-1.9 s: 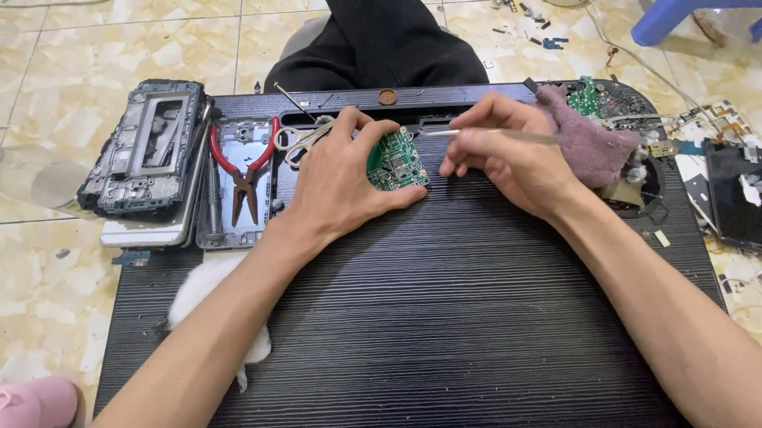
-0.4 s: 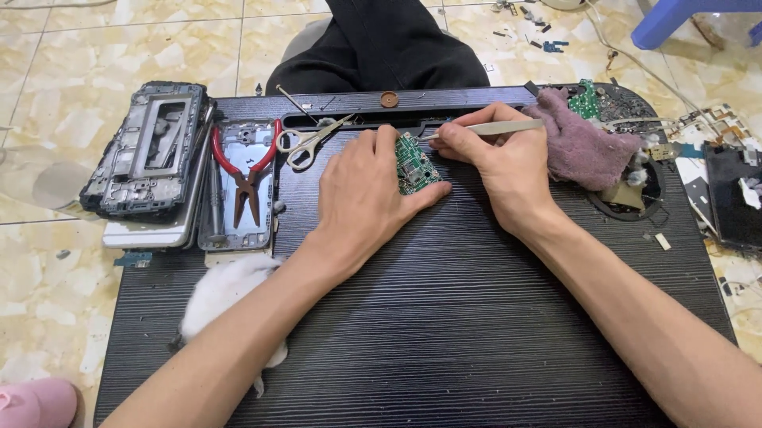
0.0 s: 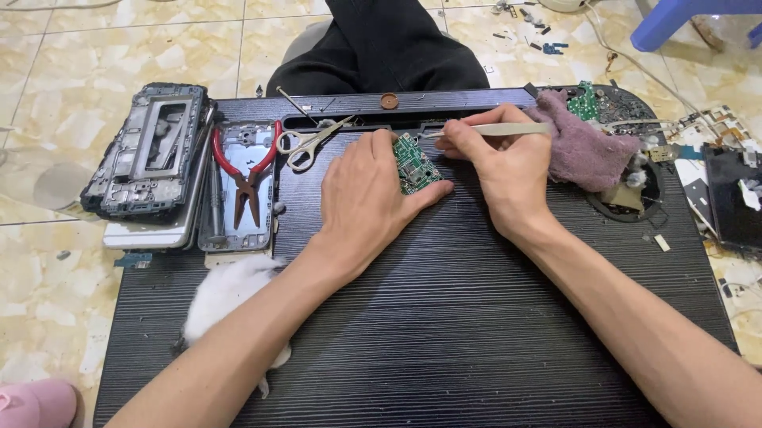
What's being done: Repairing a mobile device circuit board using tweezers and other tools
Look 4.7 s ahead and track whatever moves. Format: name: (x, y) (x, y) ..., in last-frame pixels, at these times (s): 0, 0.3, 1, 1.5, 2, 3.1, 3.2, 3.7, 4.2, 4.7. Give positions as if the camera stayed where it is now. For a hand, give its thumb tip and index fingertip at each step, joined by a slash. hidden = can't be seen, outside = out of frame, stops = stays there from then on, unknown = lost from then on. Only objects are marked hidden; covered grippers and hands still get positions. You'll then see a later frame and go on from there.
metal tweezers: (486, 130) (481, 130) (478, 129) (472, 139) (447, 165) (448, 161) (450, 164) (483, 116) stops
left hand: (448, 186)/(388, 145) (448, 183)/(387, 147) (445, 177)/(387, 148) (446, 175)/(388, 158) (425, 184)/(387, 144) (435, 184)/(387, 146) (435, 185)/(387, 145) (444, 184)/(391, 148) (446, 181)/(390, 146) (447, 178)/(389, 147)
right hand: (452, 129)/(461, 129) (445, 129)/(454, 128) (444, 130)/(453, 127) (433, 137)/(445, 136) (413, 149)/(417, 155) (414, 141)/(413, 149) (415, 143)/(410, 153) (450, 109)/(460, 112) (437, 118)/(454, 117) (443, 113)/(457, 114)

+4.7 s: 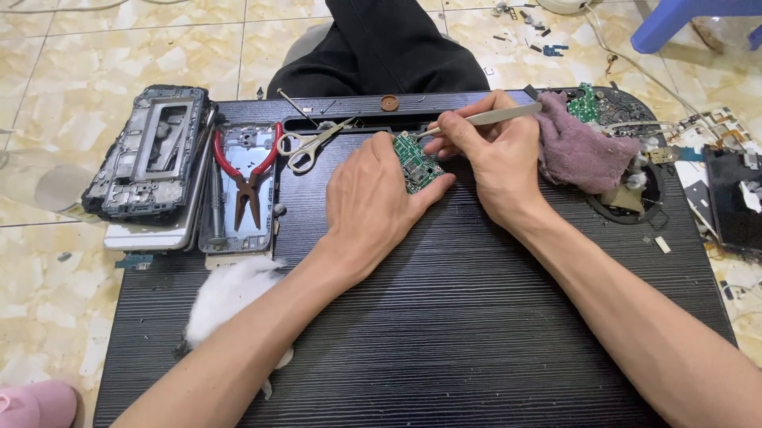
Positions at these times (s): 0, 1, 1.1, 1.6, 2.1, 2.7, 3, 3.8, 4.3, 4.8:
metal tweezers: (479, 120) (471, 135) (471, 134) (476, 126) (455, 152) (476, 127) (477, 126) (469, 137) (476, 130) (476, 127)
right hand: (442, 114)/(456, 115) (424, 132)/(439, 129) (423, 133)/(440, 130) (435, 121)/(447, 125) (416, 139)/(426, 146) (438, 118)/(457, 121) (439, 119)/(460, 122) (426, 131)/(439, 136) (441, 121)/(462, 127) (438, 119)/(457, 126)

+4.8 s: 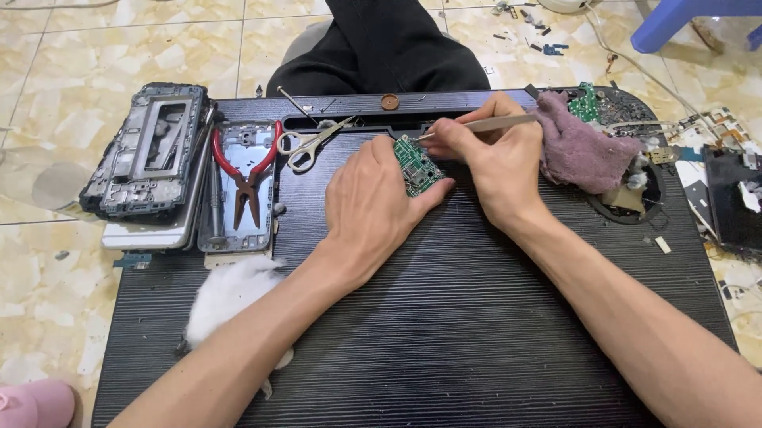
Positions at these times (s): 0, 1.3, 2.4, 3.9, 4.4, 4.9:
metal tweezers: (476, 126) (439, 172) (476, 133) (491, 120) (486, 124) (490, 128)
left hand: (445, 183)/(388, 151) (417, 186)/(388, 152) (442, 180)/(389, 151) (437, 200)/(397, 138) (435, 202)/(399, 141) (435, 200)/(402, 142)
right hand: (438, 118)/(457, 126) (404, 158)/(416, 174) (440, 122)/(461, 132) (460, 128)/(469, 128) (447, 141)/(457, 137) (438, 143)/(452, 137)

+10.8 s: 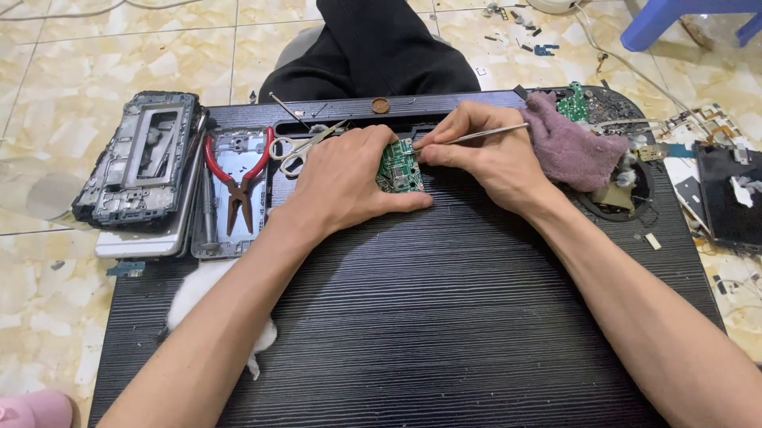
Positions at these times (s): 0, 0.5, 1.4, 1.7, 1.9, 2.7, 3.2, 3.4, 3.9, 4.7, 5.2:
left hand: (428, 200)/(390, 146) (426, 200)/(389, 145) (427, 200)/(389, 144) (426, 200)/(389, 144) (426, 199)/(389, 144) (429, 198)/(389, 143) (428, 194)/(387, 143) (427, 186)/(383, 140) (417, 186)/(379, 130) (422, 180)/(374, 134) (423, 175)/(372, 134)
right hand: (418, 157)/(432, 144) (416, 150)/(435, 144) (419, 145)/(436, 135) (422, 146)/(436, 139) (421, 147)/(436, 139) (426, 141)/(443, 132) (419, 148)/(438, 138) (423, 139)/(440, 130) (434, 137)/(441, 121) (434, 136)/(442, 123) (437, 137)/(445, 127)

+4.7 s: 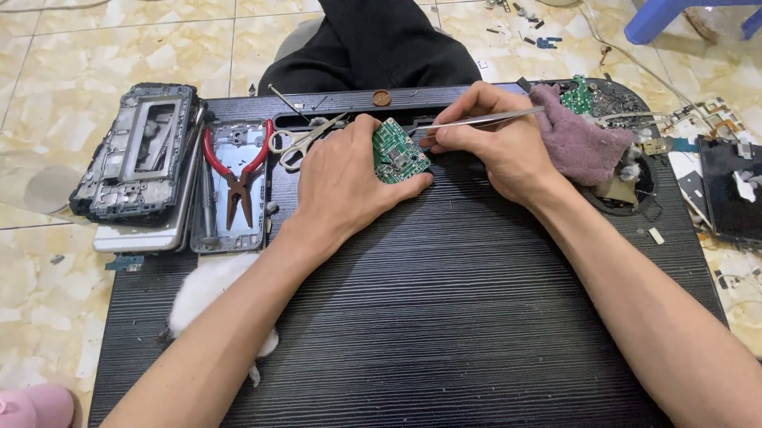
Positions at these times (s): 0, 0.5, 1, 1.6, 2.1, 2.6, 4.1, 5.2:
metal tweezers: (479, 120) (476, 120) (476, 120) (477, 128) (476, 126) (468, 130) (469, 135) (471, 123)
right hand: (435, 132)/(442, 118) (438, 133)/(446, 122) (432, 123)/(447, 131) (428, 136)/(438, 135) (424, 139)/(436, 132) (424, 138)/(435, 136) (420, 148)/(434, 138) (420, 133)/(440, 131)

